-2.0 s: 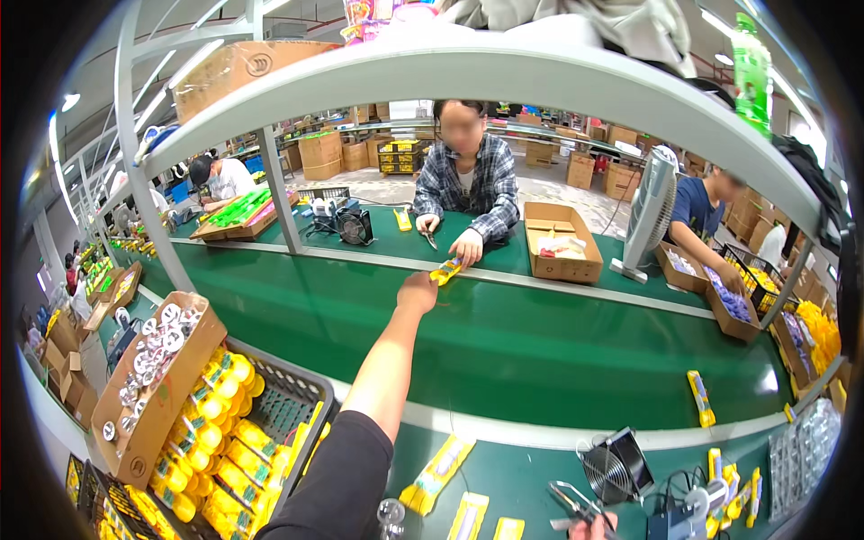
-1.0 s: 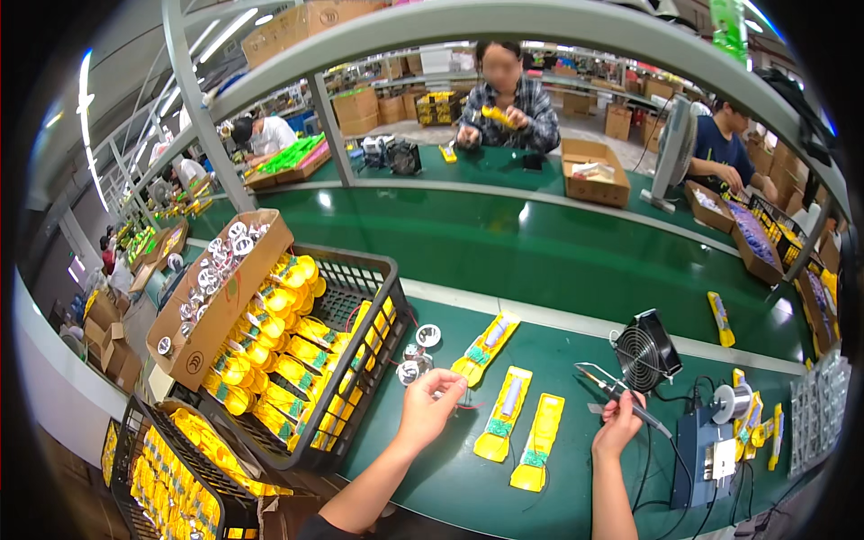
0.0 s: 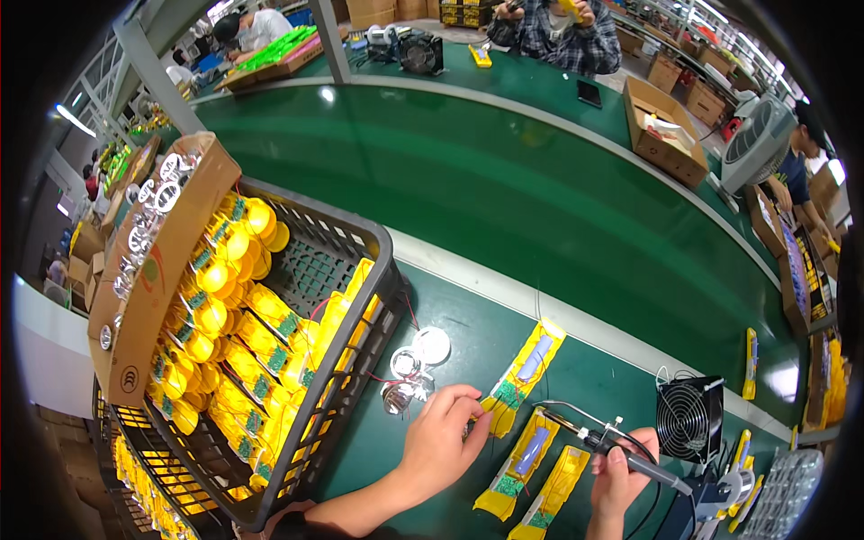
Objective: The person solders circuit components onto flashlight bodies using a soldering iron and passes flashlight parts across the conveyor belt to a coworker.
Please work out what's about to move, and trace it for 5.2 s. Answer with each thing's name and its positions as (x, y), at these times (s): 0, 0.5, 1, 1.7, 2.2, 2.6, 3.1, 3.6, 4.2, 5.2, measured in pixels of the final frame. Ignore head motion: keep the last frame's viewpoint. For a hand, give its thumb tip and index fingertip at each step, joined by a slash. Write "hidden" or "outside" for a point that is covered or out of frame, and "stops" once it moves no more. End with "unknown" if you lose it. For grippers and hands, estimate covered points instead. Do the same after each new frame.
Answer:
soldering iron: (618, 454) (609, 446) (603, 447) (614, 456) (616, 455) (603, 436) (611, 431) (598, 418) hidden (628, 432)
left hand: (484, 417)/(476, 414) (493, 421)/(486, 419) (488, 424)/(482, 423) (465, 410)/(456, 411) (464, 412)/(454, 415) (470, 416)/(460, 409) (494, 420)/(484, 395) (485, 430)/(479, 409) (493, 436)/(481, 410) (589, 266)/(588, 212)
right hand: (617, 447)/(627, 442) (607, 441)/(617, 437) (597, 439)/(610, 436) (609, 450)/(620, 445) (607, 452)/(617, 448) (620, 450)/(625, 444) (628, 446)/(635, 438) (635, 449)/(632, 440) (629, 448)/(630, 437) (641, 441)/(645, 433)

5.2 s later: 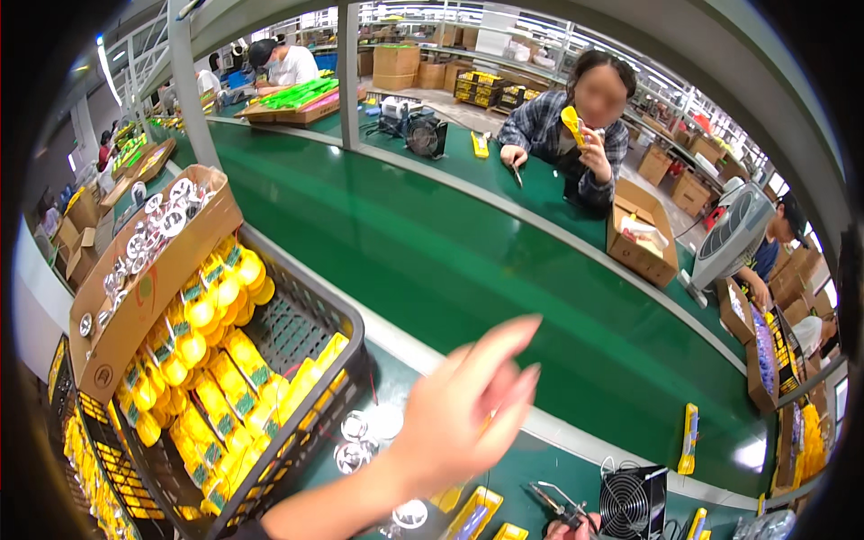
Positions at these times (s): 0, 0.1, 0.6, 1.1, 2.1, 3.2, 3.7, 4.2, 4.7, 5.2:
soldering iron: (567, 513) (574, 514) (557, 516) (556, 514) (543, 504) hidden hidden (526, 490) (573, 500) (571, 499)
yellow flashlight body with battery: (448, 497) (448, 497) (448, 497) (448, 497) (448, 497) (448, 497) (448, 497) (448, 497) (448, 497) (469, 484)
left hand: (523, 374)/(527, 330) (584, 262)/(584, 223) (550, 179)/(565, 160) (529, 176)/(539, 153) (533, 186)/(549, 159) (518, 199)/(538, 172) (527, 208)/(546, 180) (524, 227)/(521, 227) (506, 322)/(497, 319) (422, 462)/(413, 444)
right hand: (580, 521)/(584, 514) (580, 520)/(584, 513) (566, 523)/(571, 516) (568, 518)/(571, 511) (565, 517)/(565, 514) (552, 507)/(547, 500) (549, 511)/(546, 502) (549, 506)/(547, 501) (578, 496)/(575, 494) (579, 493)/(575, 491)

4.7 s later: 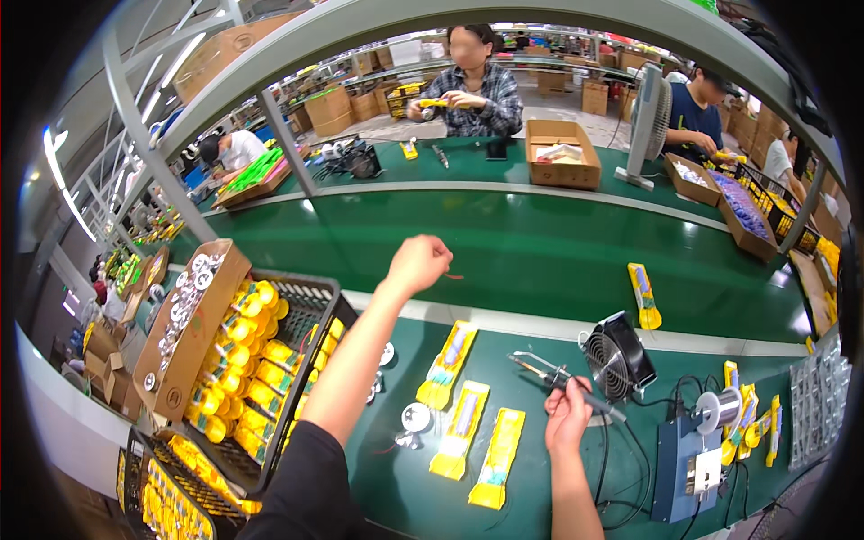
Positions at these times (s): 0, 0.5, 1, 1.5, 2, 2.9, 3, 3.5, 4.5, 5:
soldering iron: (570, 386) (567, 385) (571, 393) (578, 431) (585, 438) (576, 440) (581, 441) (582, 442) (585, 424) (589, 433)
yellow flashlight body with battery: (447, 363) (443, 365) (456, 355) (461, 355) (462, 346) (559, 221) (564, 220) (550, 212) stops
yellow flashlight body with battery: (644, 296) (644, 296) (644, 296) (644, 296) (644, 296) (644, 296) (644, 296) (621, 290) (384, 479) (412, 500)
silver reflector with wires: (416, 417) (416, 417) (416, 417) (416, 417) (428, 397) (559, 249) (562, 248) (544, 236) stops
left hand: (445, 255)/(441, 257) (425, 390)/(416, 379) (440, 384)/(433, 374) (439, 386)/(435, 380) (433, 366)/(428, 367) (553, 229)/(548, 233) (559, 228)/(551, 229) (611, 298)/(599, 305) (372, 454)/(380, 455) (410, 499)/(405, 490)
right hand: (572, 380)/(571, 381) (570, 376)/(568, 376) (570, 383)/(568, 385) (581, 422)/(580, 423) (587, 430)/(586, 429) (575, 436)/(574, 435) (576, 434)/(578, 432) (575, 435)/(577, 433) (582, 414)/(583, 416) (586, 421)/(587, 424)

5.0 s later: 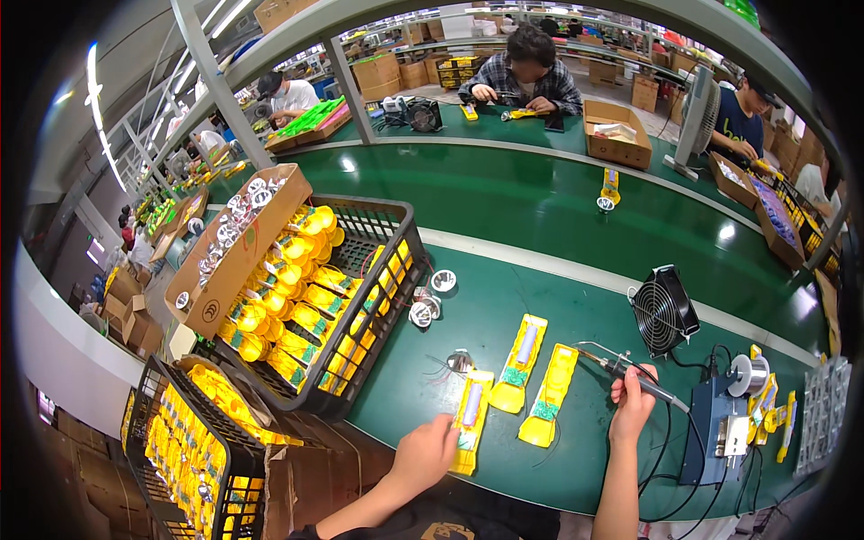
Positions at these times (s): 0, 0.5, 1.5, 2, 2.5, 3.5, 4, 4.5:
soldering iron: (635, 379) (643, 386) (627, 432) (626, 436) (629, 431) (619, 438) (563, 456) (551, 443)
yellow flashlight body with battery: (470, 420) (479, 387) (478, 377) (479, 382) (481, 385) (484, 393) stops
left hand: (454, 432)/(450, 423) (455, 402)/(449, 394) (478, 434)/(474, 428) (482, 437)/(472, 433) (482, 437)/(474, 433) (444, 425)/(445, 427) (464, 437)/(459, 433) (466, 437)/(458, 435)
right hand: (633, 366)/(633, 370) (648, 379)/(648, 378) (633, 428)/(633, 426) (626, 431)/(628, 425) (630, 427)/(634, 418) (634, 429)/(628, 429) (552, 449)/(574, 447) (544, 436)/(567, 440)

